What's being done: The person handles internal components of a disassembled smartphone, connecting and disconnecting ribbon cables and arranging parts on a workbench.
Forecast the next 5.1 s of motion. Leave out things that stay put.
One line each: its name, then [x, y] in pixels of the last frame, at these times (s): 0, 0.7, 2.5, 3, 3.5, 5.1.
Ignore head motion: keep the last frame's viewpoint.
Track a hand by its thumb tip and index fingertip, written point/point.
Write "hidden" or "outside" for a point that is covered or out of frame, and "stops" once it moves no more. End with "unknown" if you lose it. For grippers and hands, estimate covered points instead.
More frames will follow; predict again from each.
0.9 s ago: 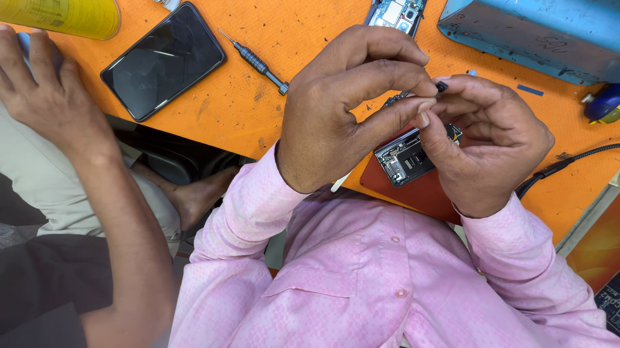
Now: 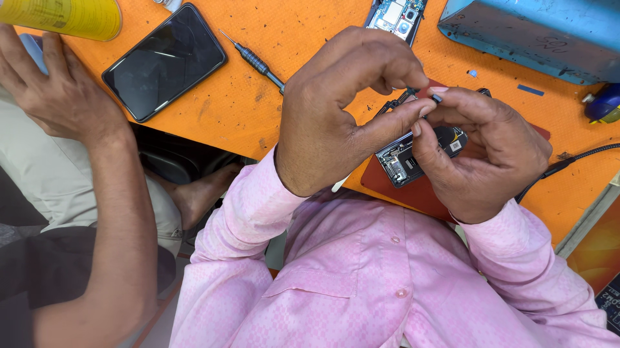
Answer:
small green circuit board: [413, 96] [416, 84] outside hidden hidden hidden
black ribbon cable: [409, 160] [409, 160] [409, 160] [409, 160] [409, 160] [448, 133]
dark phone panel with stacked parts: [394, 21] [394, 21] [394, 8] outside outside outside
left hand: [420, 105]/[413, 78] [388, 122]/[376, 98] [394, 19]/outside unknown
right hand: [419, 117]/[443, 90] [427, 94]/[445, 79] [519, 136]/[532, 125] [520, 140]/[535, 128] [529, 140]/[543, 130] [442, 139]/[458, 131]

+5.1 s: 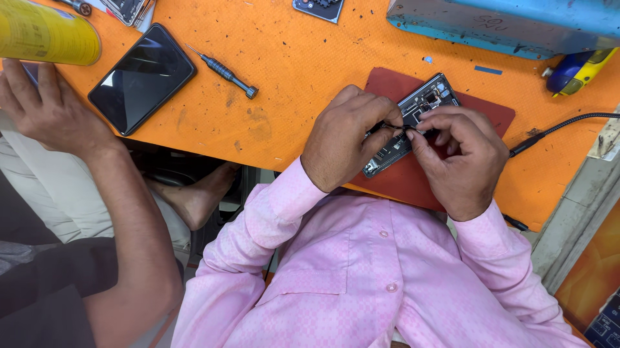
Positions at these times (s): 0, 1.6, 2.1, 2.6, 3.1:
open smartphone chassis: [411, 122] [411, 122] [416, 114] [402, 119] [305, 82]
black ribbon cable: [399, 129] hidden outside stops
left hand: [393, 135]/[394, 120] outside [414, 157]/[406, 88] [397, 145]/[384, 95] [290, 97]/[293, 64]
right hand: [413, 133]/[426, 124] [446, 138]/[456, 134] [494, 125]/[505, 128] [494, 131]/[503, 134] [485, 130]/[494, 133]

